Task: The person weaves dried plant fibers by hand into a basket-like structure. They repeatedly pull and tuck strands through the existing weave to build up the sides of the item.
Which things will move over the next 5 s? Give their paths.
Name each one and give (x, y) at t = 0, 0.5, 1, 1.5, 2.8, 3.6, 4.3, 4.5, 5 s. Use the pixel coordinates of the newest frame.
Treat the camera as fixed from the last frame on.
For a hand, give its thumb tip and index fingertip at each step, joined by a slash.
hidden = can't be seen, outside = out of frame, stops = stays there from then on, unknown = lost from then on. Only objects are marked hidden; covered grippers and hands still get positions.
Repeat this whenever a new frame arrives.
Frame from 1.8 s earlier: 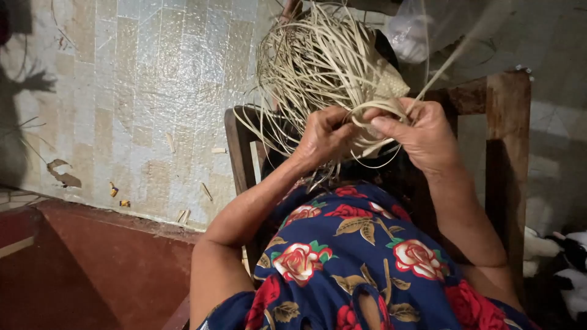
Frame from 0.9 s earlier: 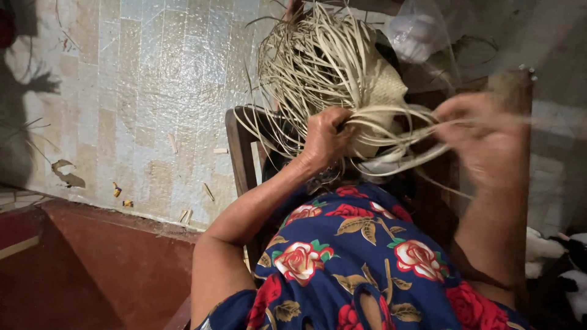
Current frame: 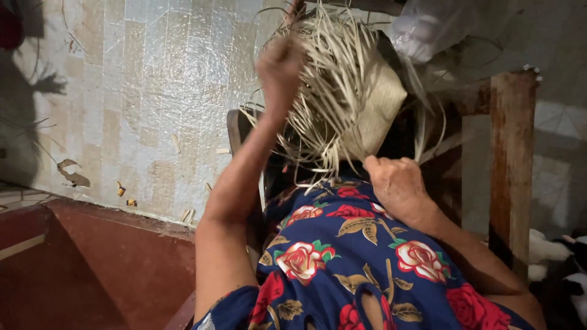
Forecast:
partly woven straw basket with loose fiber strands: (347, 93) (344, 91) (342, 90) (339, 92) (342, 90) (334, 92) (337, 90) stops
left hand: (297, 45)/(301, 44) (355, 120)/(346, 132) (366, 126)/(351, 121) (362, 122)/(347, 120) (338, 117)/(330, 118) (335, 140)/(337, 136) (340, 135)/(343, 133) (342, 131)/(342, 131) (347, 134)/(347, 130)
right hand: (373, 170)/(375, 176) (366, 168)/(369, 173) (356, 133)/(347, 119) (358, 124)/(355, 115) (358, 148)/(359, 148) (328, 115)/(328, 116) (333, 145)/(340, 149) (353, 160)/(356, 166) (354, 150)/(353, 145)

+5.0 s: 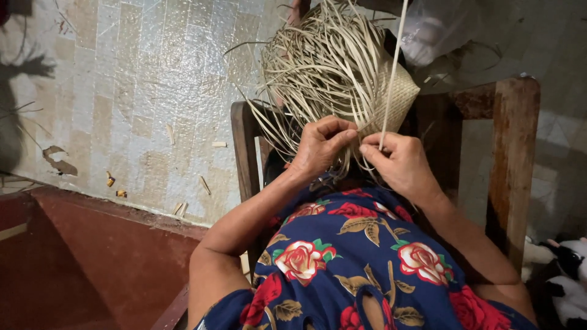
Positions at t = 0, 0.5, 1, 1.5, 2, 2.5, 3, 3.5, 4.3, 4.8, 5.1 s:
left hand: (357, 132)/(356, 128) (360, 139)/(353, 138) (360, 134)/(357, 132) (364, 133)/(362, 137) (363, 136)/(355, 134) (365, 128)/(361, 131) (369, 130)/(366, 134) (374, 132)/(367, 132) (371, 131)/(359, 134) (373, 131)/(370, 133) (377, 135)/(372, 135)
right hand: (363, 149)/(361, 144) (372, 132)/(362, 119) (360, 140)/(361, 126) (374, 150)/(371, 145) (376, 135)/(368, 125) (362, 128)/(368, 119) (383, 144)/(380, 144) (377, 138)/(381, 136) (371, 117)/(378, 119) (375, 148)/(389, 144) (371, 143)/(380, 155)

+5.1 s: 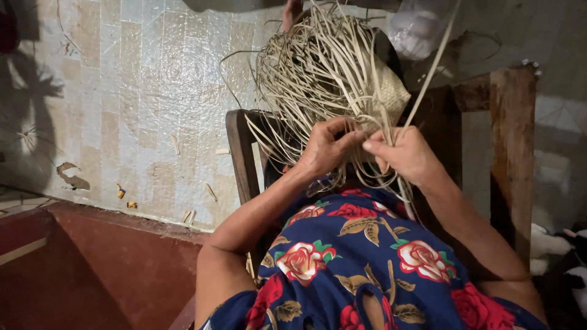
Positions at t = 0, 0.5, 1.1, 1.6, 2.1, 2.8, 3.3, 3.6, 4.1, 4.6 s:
left hand: (366, 138)/(362, 137) (368, 134)/(360, 131) (359, 132)/(357, 129) (356, 118)/(354, 127) (368, 132)/(363, 131) (347, 104)/(336, 112) (374, 128)/(360, 117) (369, 128)/(348, 113) (362, 125)/(349, 121) (360, 127)/(348, 122)
right hand: (362, 146)/(372, 156) (367, 137)/(363, 136) (367, 123)/(369, 115) (357, 134)/(362, 121) (350, 172)/(349, 149) (376, 167)/(380, 175) (417, 142)/(417, 137) (383, 162)/(383, 148) (357, 129)/(348, 115) (359, 134)/(358, 123)

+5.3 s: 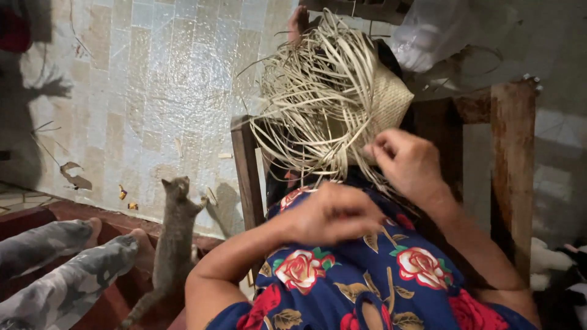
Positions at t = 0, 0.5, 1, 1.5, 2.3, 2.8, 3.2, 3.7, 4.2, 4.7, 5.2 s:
left hand: (381, 230)/(380, 225) (358, 138)/(348, 128) (337, 149)/(336, 145) (338, 149)/(347, 141) (349, 141)/(352, 139) (355, 142)/(357, 140) (357, 146)/(352, 141) (351, 132)/(353, 132) (359, 141)/(358, 144) (358, 145)/(354, 142) (358, 135)/(357, 139)
right hand: (372, 148)/(376, 146) (358, 155)/(360, 153) (356, 156)/(359, 155) (340, 129)/(342, 124) (349, 168)/(353, 166) (363, 158)/(362, 153) (371, 135)/(363, 115) (351, 153)/(355, 148) (365, 156)/(367, 164) (374, 134)/(369, 127) (358, 153)/(365, 153)

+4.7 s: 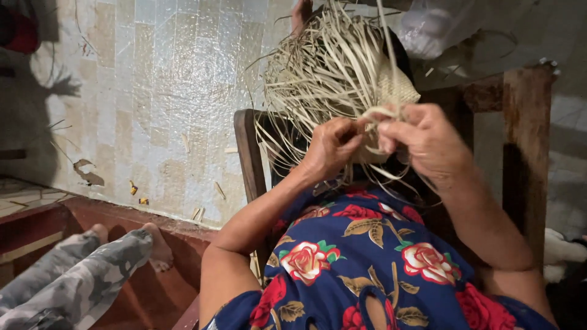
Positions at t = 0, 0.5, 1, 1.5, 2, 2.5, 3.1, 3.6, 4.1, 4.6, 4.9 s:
left hand: (362, 139)/(358, 136) (362, 129)/(361, 133) (364, 135)/(362, 135) (373, 138)/(365, 141) (362, 122)/(364, 126) (371, 131)/(366, 136) (368, 131)/(364, 131) (369, 134)/(367, 133) (367, 125)/(360, 135) (356, 118)/(359, 104) (296, 55)/(293, 61)
right hand: (377, 128)/(372, 120) (362, 148)/(369, 148) (367, 150)/(390, 157) (376, 128)/(375, 112) (357, 144)/(370, 134) (375, 144)/(383, 152) (376, 131)/(382, 139) (365, 124)/(379, 129) (384, 138)/(432, 89) (381, 170)/(388, 168) (390, 174)/(391, 181)

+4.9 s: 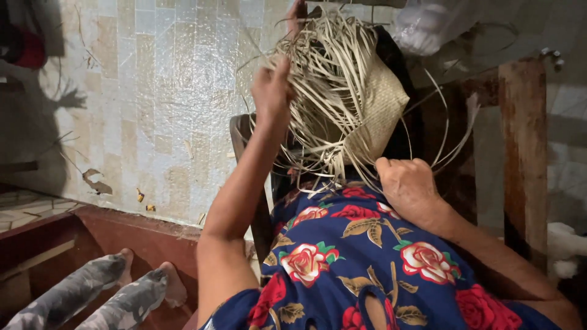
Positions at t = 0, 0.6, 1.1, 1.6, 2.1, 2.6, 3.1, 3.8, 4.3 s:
left hand: (284, 58)/(283, 64) (368, 129)/(362, 132) (356, 124)/(347, 128) (352, 121)/(340, 130) (382, 133)/(380, 125) (341, 135)/(329, 133) (338, 146)/(337, 141) (341, 136)/(344, 132) (343, 134)/(345, 134)
right hand: (386, 173)/(388, 179) (371, 152)/(373, 149) (360, 125)/(349, 113) (313, 196)/(317, 202) (359, 142)/(368, 157) (351, 146)/(357, 147) (340, 129)/(337, 127) (331, 126)/(329, 119) (353, 157)/(359, 162)

